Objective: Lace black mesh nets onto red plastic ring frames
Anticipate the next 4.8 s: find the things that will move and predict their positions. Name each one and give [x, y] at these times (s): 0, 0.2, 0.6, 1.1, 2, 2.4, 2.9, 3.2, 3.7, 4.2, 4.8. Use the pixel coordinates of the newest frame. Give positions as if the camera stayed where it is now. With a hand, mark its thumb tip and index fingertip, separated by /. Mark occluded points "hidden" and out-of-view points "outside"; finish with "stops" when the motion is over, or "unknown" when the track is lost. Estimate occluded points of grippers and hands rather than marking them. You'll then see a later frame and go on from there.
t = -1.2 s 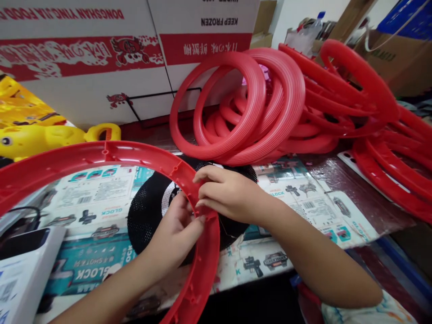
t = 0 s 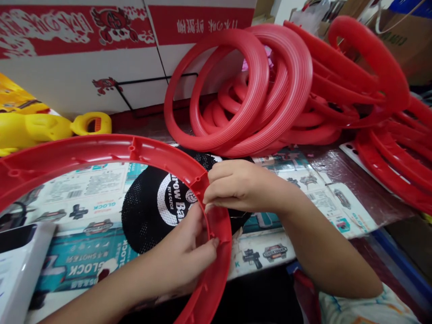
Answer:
red plastic ring frame with pegs: [138, 150] [140, 154] [146, 159] [152, 163] [134, 168] [121, 151] [138, 171] [136, 167] [140, 154] [145, 161] [156, 167]
left hand: [222, 234]/[226, 208] [223, 234]/[223, 205] [225, 245]/[222, 209] [218, 246]/[221, 220] [201, 268]/[215, 241] [211, 257]/[223, 208] [209, 212]/[215, 218] [216, 214]/[218, 215] [216, 240]/[223, 209] [215, 245]/[228, 217] [211, 223]/[219, 213]
right hand: [206, 199]/[206, 206] [203, 200]/[204, 205] [204, 209]/[204, 211] [205, 201]/[199, 212] [204, 202]/[199, 211] [206, 200]/[203, 212] [206, 201]/[202, 210] [205, 200]/[202, 207] [205, 215]/[205, 225] [205, 218]/[210, 225] [208, 214]/[215, 222]

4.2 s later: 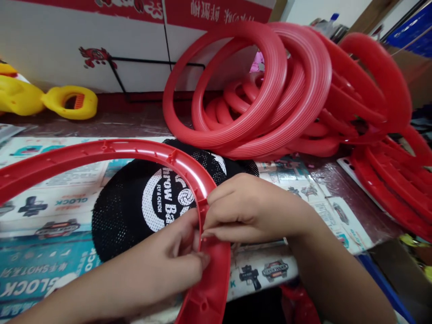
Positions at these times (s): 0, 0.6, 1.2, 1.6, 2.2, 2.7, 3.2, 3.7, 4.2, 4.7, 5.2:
red plastic ring frame with pegs: [135, 149] [149, 159] [166, 160] [161, 157] [157, 152] [149, 152] [135, 147] [136, 159] [115, 139] [87, 123] [93, 131]
left hand: [213, 262]/[229, 227] [209, 233]/[216, 220] [224, 231]/[217, 226] unknown
right hand: [206, 229]/[209, 237] [207, 222]/[214, 233] [208, 219]/[217, 229] [205, 220]/[210, 226] [207, 213]/[208, 221] [208, 215]/[205, 222] [207, 203]/[206, 211] [206, 206]/[207, 211] [214, 213]/[208, 219] [207, 214]/[208, 217] [209, 207]/[205, 210]

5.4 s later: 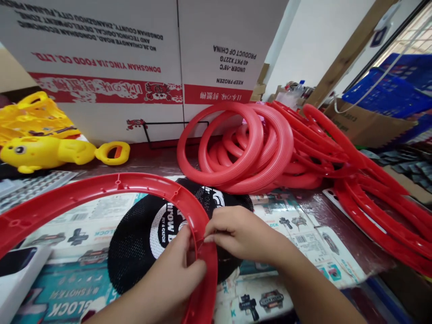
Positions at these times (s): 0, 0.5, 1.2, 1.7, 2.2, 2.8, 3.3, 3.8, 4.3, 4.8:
red plastic ring frame with pegs: [135, 183] [139, 185] [145, 188] [142, 193] [141, 201] [144, 193] [146, 194] [153, 201] [152, 193] [156, 193]
left hand: [205, 258]/[210, 232] [206, 271]/[214, 235] [204, 278]/[215, 235] [212, 286]/[217, 238] [214, 250]/[207, 235] [209, 264]/[213, 234] [212, 265]/[213, 234] [221, 271]/[215, 230] [205, 265]/[209, 234] [204, 284]/[213, 241]
right hand: [210, 236]/[205, 241] [212, 229]/[213, 231] [206, 239]/[208, 243] [200, 247]/[204, 245] [199, 243]/[201, 239] [206, 234]/[202, 244] [202, 237]/[200, 244] [203, 243]/[202, 247] [205, 233]/[209, 235] [204, 235]/[204, 241]

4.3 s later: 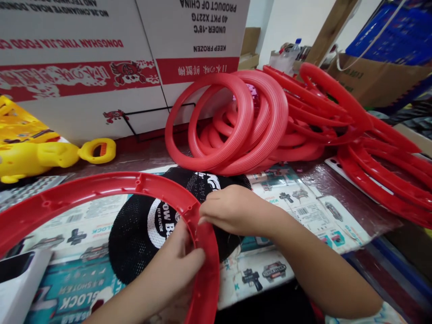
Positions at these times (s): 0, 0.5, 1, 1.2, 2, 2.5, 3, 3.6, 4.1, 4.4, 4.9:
left hand: [205, 246]/[208, 216] [206, 263]/[213, 223] [207, 261]/[215, 221] [207, 263]/[216, 222] [220, 254]/[218, 226] [210, 244]/[208, 223] [207, 265]/[218, 229] [213, 282]/[227, 231] [214, 285]/[224, 233] [219, 281]/[230, 232] [218, 280]/[225, 240]
right hand: [201, 216]/[207, 217] [200, 218]/[202, 223] [201, 212]/[201, 217] [197, 219]/[200, 220] [201, 222]/[206, 222] [202, 226]/[209, 224] [201, 220]/[202, 225] [202, 230]/[205, 233] [206, 222]/[203, 230] [209, 225]/[204, 232] [205, 231]/[207, 244]

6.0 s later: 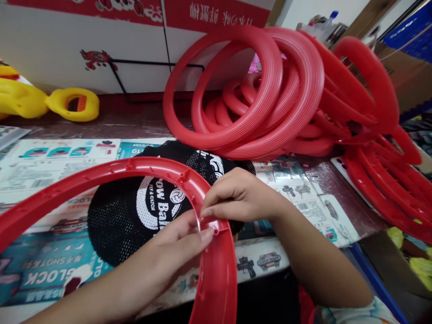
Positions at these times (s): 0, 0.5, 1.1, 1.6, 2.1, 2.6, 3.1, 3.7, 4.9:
red plastic ring frame with pegs: [134, 167] [114, 150] [125, 148] [116, 151] [108, 147] [135, 175] [120, 162] [123, 165] [141, 170]
left hand: [222, 228]/[222, 213] [219, 225]/[215, 207] [220, 238]/[222, 221] [222, 244]/[223, 211] [220, 232]/[222, 209] [225, 254]/[229, 218] [218, 267]/[221, 216] [216, 262]/[222, 219] [225, 234]/[215, 216]
right hand: [200, 214]/[203, 217] [201, 218]/[198, 221] [207, 225]/[207, 243] [208, 210]/[209, 229] [205, 209]/[210, 221] [204, 212]/[208, 218] [205, 222]/[211, 226] [203, 225]/[206, 228] [208, 225]/[212, 238]

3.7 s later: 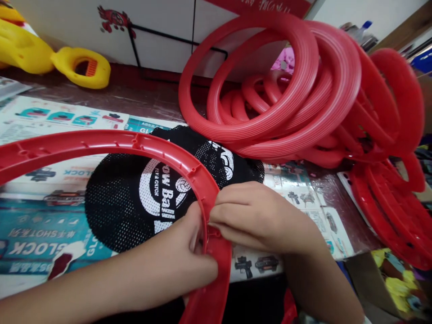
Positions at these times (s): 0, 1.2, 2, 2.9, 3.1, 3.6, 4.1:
red plastic ring frame with pegs: [136, 144] [157, 152] [155, 146] [140, 135] [142, 136] [149, 139] [146, 144]
left hand: [220, 261]/[228, 217] [236, 235]/[223, 213] [229, 258]/[230, 224] [219, 236]/[217, 211] [212, 245]/[221, 210] [226, 258]/[230, 219] [234, 227]/[227, 214]
right hand: [214, 222]/[213, 224] [217, 222]/[219, 236] [217, 215]/[215, 222] [222, 223]/[217, 226] [224, 215]/[225, 220] [221, 209]/[217, 215] [217, 212]/[215, 218]

